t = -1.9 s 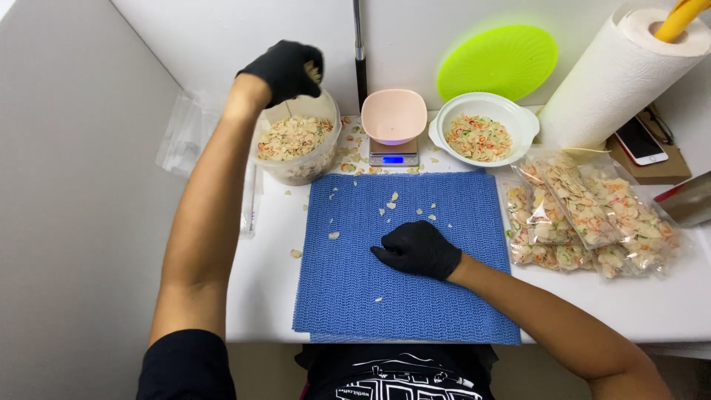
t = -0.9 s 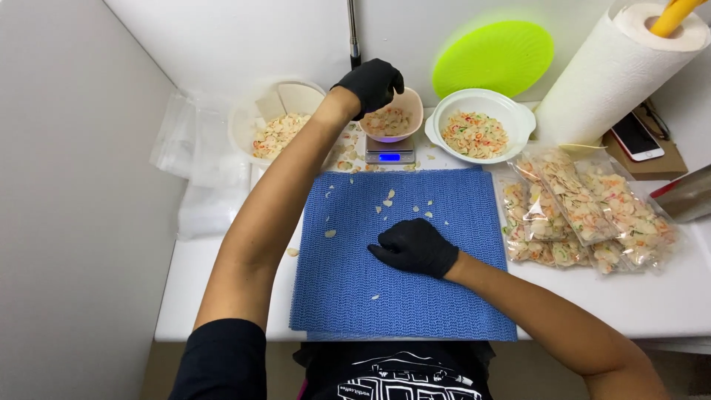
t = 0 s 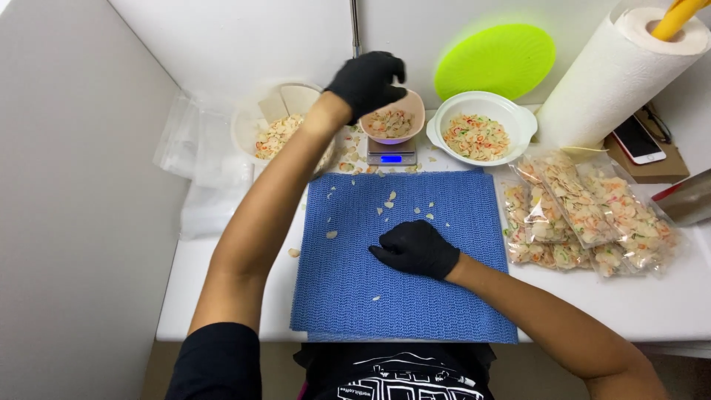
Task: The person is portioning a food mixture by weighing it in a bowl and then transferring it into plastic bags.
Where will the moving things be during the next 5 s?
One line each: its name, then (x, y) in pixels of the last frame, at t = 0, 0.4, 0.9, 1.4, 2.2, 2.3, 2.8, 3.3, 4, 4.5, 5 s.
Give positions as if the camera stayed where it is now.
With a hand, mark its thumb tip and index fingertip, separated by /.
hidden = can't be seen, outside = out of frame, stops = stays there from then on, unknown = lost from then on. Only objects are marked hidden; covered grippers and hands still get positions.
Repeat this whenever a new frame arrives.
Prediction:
left hand: (404, 90)/(401, 83) (312, 145)/(303, 124) (310, 152)/(310, 132) (299, 137)/(302, 107) (293, 135)/(293, 110) (292, 133)/(294, 108) (341, 92)/(352, 73) (395, 104)/(404, 87) (485, 124)/(492, 106) (490, 134)/(495, 128) (493, 128)/(489, 131)
right hand: (370, 251)/(394, 261) (371, 246)/(396, 255) (370, 246)/(396, 255) (371, 246)/(394, 255) (371, 247)/(394, 255) (371, 247)/(395, 255) (369, 250)/(393, 259) (370, 251)/(393, 260) (371, 252)/(393, 260) (373, 255)/(387, 245) (371, 258)/(388, 248)

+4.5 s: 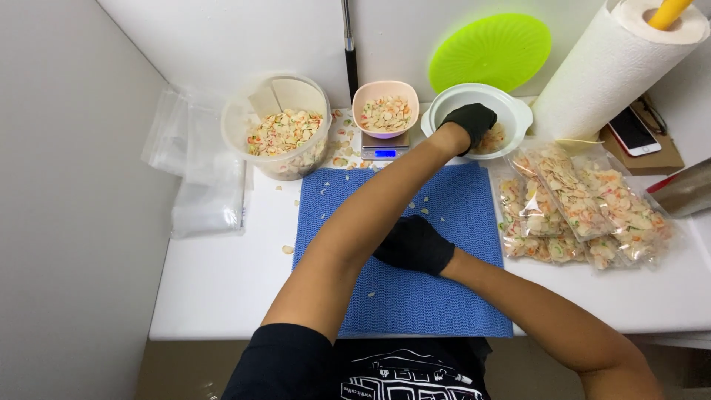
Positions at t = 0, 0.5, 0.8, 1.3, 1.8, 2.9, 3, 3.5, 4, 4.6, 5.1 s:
left hand: (485, 127)/(490, 121) (487, 121)/(484, 124) (486, 103)/(487, 114) (399, 86)/(411, 83) (398, 66)/(413, 64) (473, 146)/(481, 124) (476, 146)/(480, 130) (483, 109)/(481, 106) (468, 100)/(471, 97) (385, 97)/(387, 91) (387, 82)/(388, 82)
right hand: (367, 251)/(381, 241) (365, 254)/(382, 244) (365, 252)/(385, 252) (365, 250)/(385, 257) (364, 249)/(386, 256) (364, 243)/(387, 249) (365, 245)/(385, 250) (364, 245)/(383, 247) (364, 245)/(386, 250) stops

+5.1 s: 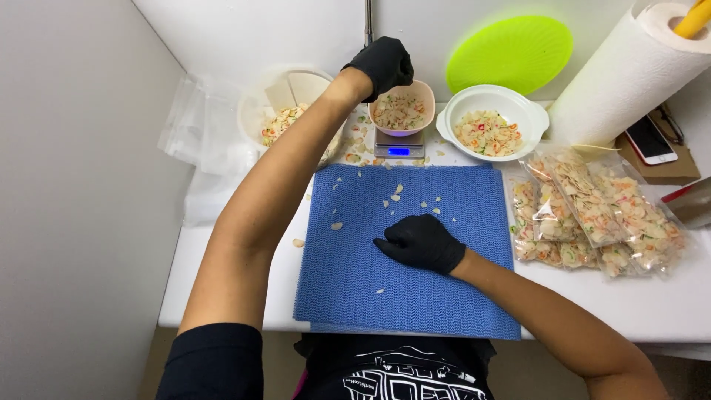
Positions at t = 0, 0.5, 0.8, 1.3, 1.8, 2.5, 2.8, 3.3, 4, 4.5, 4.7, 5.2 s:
left hand: (405, 80)/(406, 81) (442, 78)/(444, 80) (436, 80)/(435, 84) (460, 111)/(460, 95) (376, 164)/(372, 164) (375, 166)/(378, 152) (374, 167)/(378, 152) (374, 168)/(379, 152) (373, 168)/(379, 151) (381, 171)/(378, 157) (368, 152)/(361, 143) (214, 119)/(195, 116)

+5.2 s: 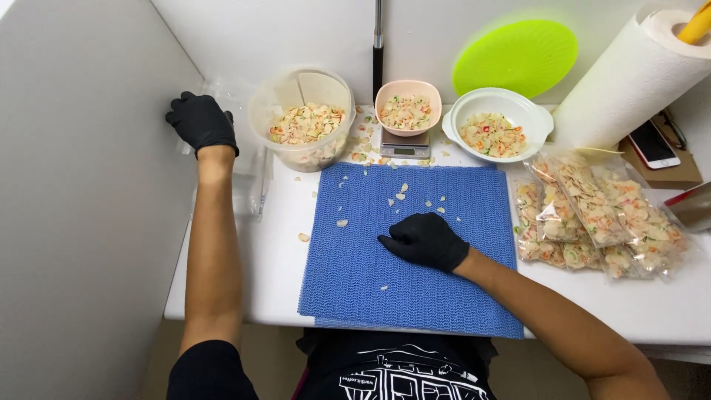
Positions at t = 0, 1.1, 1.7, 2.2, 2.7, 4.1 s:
clear plastic zip bag: (209, 120) (250, 73) (378, 220) (380, 220) (379, 221) (367, 221)
left hand: (223, 117)/(204, 113) (218, 70)/(228, 22) (398, 183)/(413, 170) (420, 228)/(421, 170) (413, 221)/(421, 175) (343, 231)/(372, 196)
right hand: (382, 238)/(404, 247) (386, 232)/(393, 233) (414, 207)/(415, 188) (417, 199)/(424, 184) (411, 204)/(420, 200) (405, 222)/(396, 223)

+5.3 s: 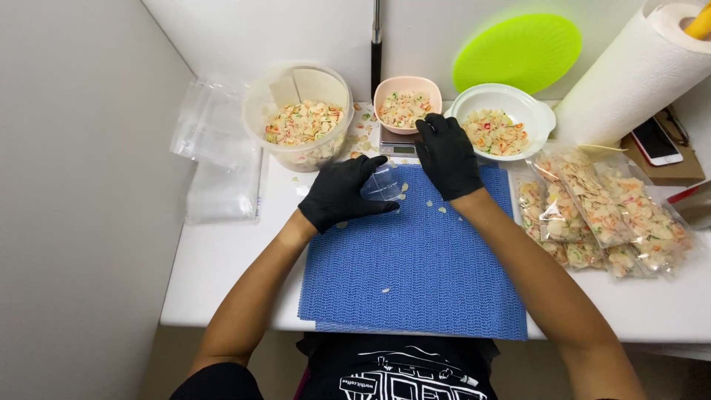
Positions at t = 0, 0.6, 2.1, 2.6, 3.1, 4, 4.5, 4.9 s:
small pink bowl: (408, 104) (407, 104) (416, 172) stops
clear plastic zip bag: (377, 186) (376, 182) (375, 169) stops
left hand: (393, 209)/(385, 161) (393, 199)/(382, 154) (393, 177)/(379, 136) (397, 186)/(387, 137) stops
right hand: (418, 144)/(417, 124) (414, 134)/(415, 131) (420, 168)/(419, 161) (413, 156)/(409, 149) (422, 164)/(422, 161) (421, 173)/(422, 167) (420, 173)/(424, 162) (417, 169)/(420, 166)

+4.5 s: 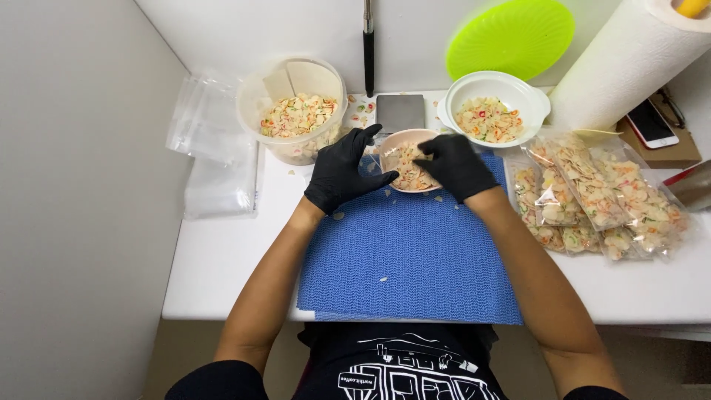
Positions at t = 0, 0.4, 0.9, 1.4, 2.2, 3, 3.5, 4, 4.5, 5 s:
right hand: (416, 162)/(420, 151) (413, 158)/(417, 156) (395, 154)/(392, 147) (414, 168)/(414, 160) (411, 162)/(411, 159) (408, 166)/(409, 159) (391, 156)/(394, 145) (415, 163)/(416, 157) (411, 173)/(412, 161) (405, 138)/(404, 135)

